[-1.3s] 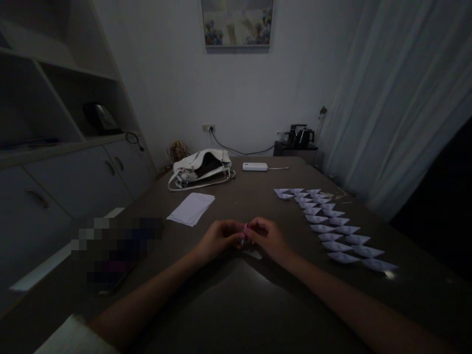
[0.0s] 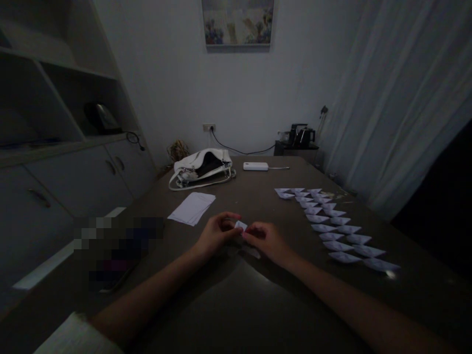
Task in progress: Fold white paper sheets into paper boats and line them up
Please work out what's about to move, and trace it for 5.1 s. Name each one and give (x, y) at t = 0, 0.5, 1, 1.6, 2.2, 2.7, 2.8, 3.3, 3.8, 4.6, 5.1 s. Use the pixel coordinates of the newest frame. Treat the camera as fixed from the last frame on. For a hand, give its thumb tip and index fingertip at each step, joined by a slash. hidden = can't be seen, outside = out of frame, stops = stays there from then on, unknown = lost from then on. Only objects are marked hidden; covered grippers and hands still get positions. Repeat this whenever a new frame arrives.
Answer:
small folded white paper: (240, 227) (244, 227) (244, 231) (243, 238) (244, 235) (246, 227) stops
left hand: (246, 230)/(241, 220) (246, 228)/(247, 227) (246, 229)/(241, 230) (246, 236)/(244, 237) (244, 231)/(242, 232) (240, 226)/(238, 226) (240, 226)/(238, 227) (247, 238)/(247, 231) (244, 229)/(243, 233) (246, 231)/(242, 240) (244, 229)/(240, 240)
right hand: (243, 234)/(245, 236) (244, 232)/(248, 243) (244, 236)/(249, 246) (244, 234)/(244, 235) (248, 230)/(246, 231) (254, 221)/(253, 223) (253, 221)/(254, 223) (252, 222)/(253, 225) (246, 229)/(246, 225) (246, 228)/(247, 229) (251, 223)/(252, 231)

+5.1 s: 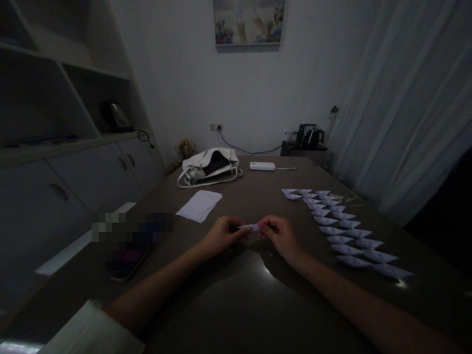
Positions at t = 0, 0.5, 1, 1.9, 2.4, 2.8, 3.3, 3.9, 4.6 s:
left hand: (252, 228)/(247, 238) (251, 228)/(247, 239) (254, 235)/(253, 235) (252, 230)/(252, 233) (254, 234)/(252, 233) (255, 235)/(252, 231) (255, 235)/(252, 230) (252, 233)/(250, 227) (251, 231)/(249, 225)
right hand: (258, 222)/(259, 230) (256, 222)/(256, 227) (252, 228)/(254, 224) (252, 229)/(253, 225) (251, 230)/(252, 225) (251, 231)/(252, 224) (252, 230)/(251, 224) (254, 226)/(252, 225) (251, 232)/(252, 228)

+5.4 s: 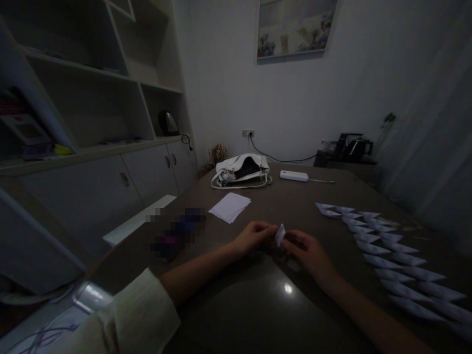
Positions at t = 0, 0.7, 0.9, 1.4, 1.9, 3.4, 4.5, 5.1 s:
small folded white paper: (280, 234) (280, 235) (279, 236) (282, 238) (281, 238) (281, 241) stops
left hand: (278, 229)/(280, 238) (282, 239)/(280, 228) (280, 239)/(280, 227) (281, 241)/(281, 228) (283, 241)/(281, 229) (280, 244)/(281, 240) (279, 244)/(279, 243) (279, 243)/(279, 238)
right hand: (280, 241)/(279, 236) (282, 238)/(281, 244) (282, 240)/(281, 245) (279, 240)/(279, 245) (279, 240)/(281, 243) (283, 245)/(278, 234) (282, 243)/(287, 244) (284, 241)/(285, 241)

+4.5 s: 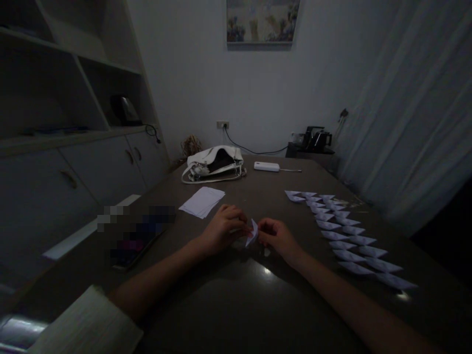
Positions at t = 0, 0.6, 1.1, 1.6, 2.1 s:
right hand: (252, 232)/(257, 233) (254, 230)/(256, 230) (255, 226)/(254, 229) (252, 228)/(254, 233) (254, 230)/(248, 229)

